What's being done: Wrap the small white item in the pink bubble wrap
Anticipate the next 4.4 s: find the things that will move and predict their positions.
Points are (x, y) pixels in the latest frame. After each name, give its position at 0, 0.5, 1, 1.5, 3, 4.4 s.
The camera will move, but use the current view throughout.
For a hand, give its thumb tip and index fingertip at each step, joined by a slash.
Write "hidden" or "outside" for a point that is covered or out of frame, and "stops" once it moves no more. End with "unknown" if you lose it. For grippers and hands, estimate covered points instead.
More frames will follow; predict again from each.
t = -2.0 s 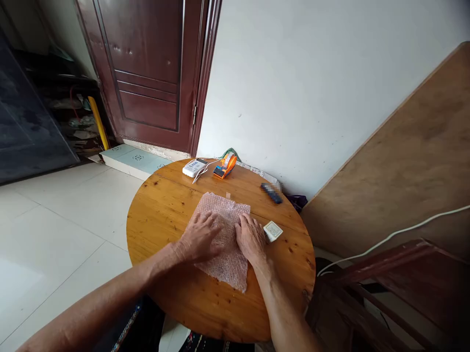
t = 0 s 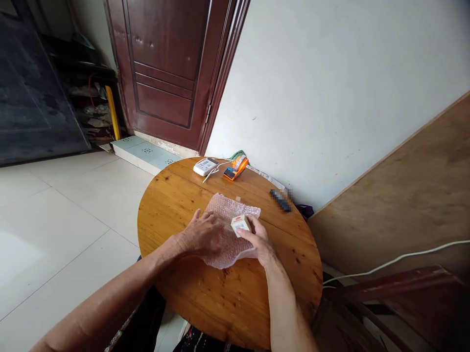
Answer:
pink bubble wrap sheet: (227, 232) (230, 245) (230, 245) (230, 245) (236, 227) (236, 231)
small white box: (241, 225) (235, 234) (232, 234) (231, 234) (233, 236) (230, 238)
left hand: (224, 251)/(228, 227) (223, 265)/(224, 221) (222, 265)/(224, 222) (222, 265)/(224, 222) (223, 225)/(223, 228) (229, 231)/(225, 232)
right hand: (238, 229)/(240, 218) (234, 241)/(233, 226) (231, 242)/(233, 227) (229, 243)/(232, 227) (242, 235)/(243, 234) (240, 235)/(246, 242)

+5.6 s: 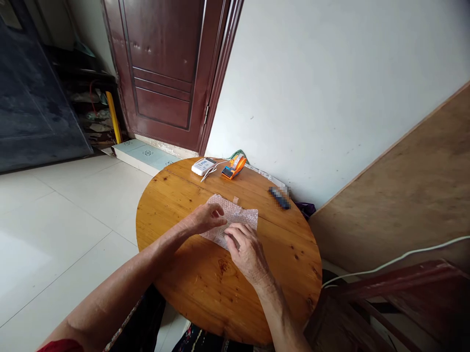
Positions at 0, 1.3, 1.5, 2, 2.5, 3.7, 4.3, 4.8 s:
pink bubble wrap sheet: (230, 221) (230, 217) (232, 220) (235, 231) (233, 225) (233, 227) (232, 225) (227, 221)
left hand: (223, 220)/(221, 217) (221, 230)/(223, 232) (219, 235)/(221, 243) (223, 235)/(226, 238) (225, 238)/(227, 237) (228, 243)/(232, 239) (229, 242)/(232, 238) (226, 237)/(233, 215)
right hand: (229, 235)/(222, 234) (219, 236)/(220, 222) (230, 239)/(227, 223) (245, 239)/(254, 229) (236, 237)/(239, 226) (238, 231)/(242, 227) (236, 229)/(240, 223) (232, 233)/(237, 220)

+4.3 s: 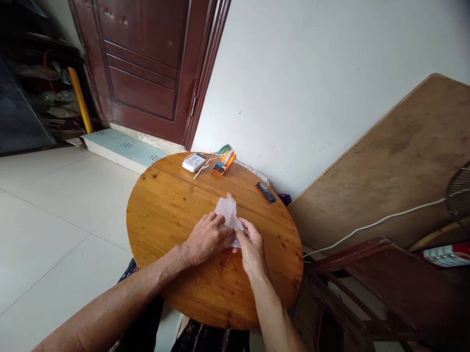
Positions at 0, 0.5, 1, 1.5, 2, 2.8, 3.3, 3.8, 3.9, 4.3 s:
left hand: (227, 238)/(229, 233) (223, 233)/(230, 212) (213, 226)/(219, 212) (226, 232)/(222, 229) (217, 232)/(222, 227) (221, 234)/(227, 230) (221, 237)/(233, 225) (219, 236)/(232, 227) (219, 236)/(232, 227) (216, 235)/(226, 217)
right hand: (234, 225)/(235, 218) (231, 230)/(233, 216) (225, 232)/(225, 211) (229, 234)/(228, 213) (234, 227)/(232, 211) (227, 211)/(229, 208) (230, 207)/(231, 213) (230, 209)/(230, 216) (233, 207)/(232, 215) (235, 207)/(234, 215)

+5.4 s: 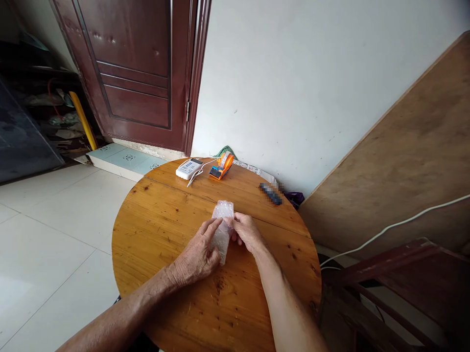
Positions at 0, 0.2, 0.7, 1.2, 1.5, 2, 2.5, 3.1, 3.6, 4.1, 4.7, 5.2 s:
pink bubble wrap sheet: (222, 230) (222, 229) (221, 226) (220, 239) (216, 249) (218, 250) (216, 238) stops
left hand: (211, 251)/(222, 218) (212, 253)/(229, 236) (215, 248)/(226, 238) (214, 244)/(209, 231) (212, 245)/(216, 232) (207, 248)/(218, 234) (212, 246)/(211, 218) (214, 242)/(213, 232) (214, 237)/(208, 214) (214, 238)/(211, 214) stops
right hand: (224, 218)/(227, 223) (224, 218)/(227, 224) (224, 215)/(223, 213) (224, 238)/(222, 240) (221, 256)/(214, 251) (224, 250)/(218, 243) (218, 229)/(217, 231) (221, 225)/(219, 231) (217, 234)/(216, 230) (222, 230)/(215, 230) (219, 228)/(216, 233) (218, 215)/(217, 220)

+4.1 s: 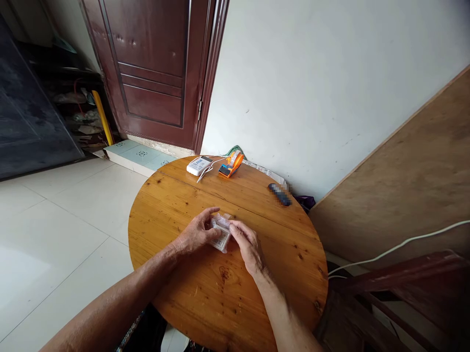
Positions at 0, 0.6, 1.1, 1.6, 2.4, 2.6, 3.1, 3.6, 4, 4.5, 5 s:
left hand: (222, 232)/(220, 210) (222, 230)/(222, 209) (220, 231)/(222, 210) (221, 224)/(221, 208) (213, 233)/(219, 221) (213, 233)/(219, 221) (214, 232)/(219, 220) (217, 231)/(223, 225) (221, 233)/(224, 228) (219, 234)/(224, 228) (213, 234)/(222, 225)
right hand: (230, 224)/(223, 225) (227, 222)/(224, 227) (227, 210)/(225, 216) (223, 219)/(217, 219) (227, 218)/(221, 218) (227, 223)/(219, 220) (227, 228)/(220, 226) (227, 230)/(221, 229) (227, 230)/(221, 232) (223, 231)/(219, 233) (235, 225)/(227, 224)

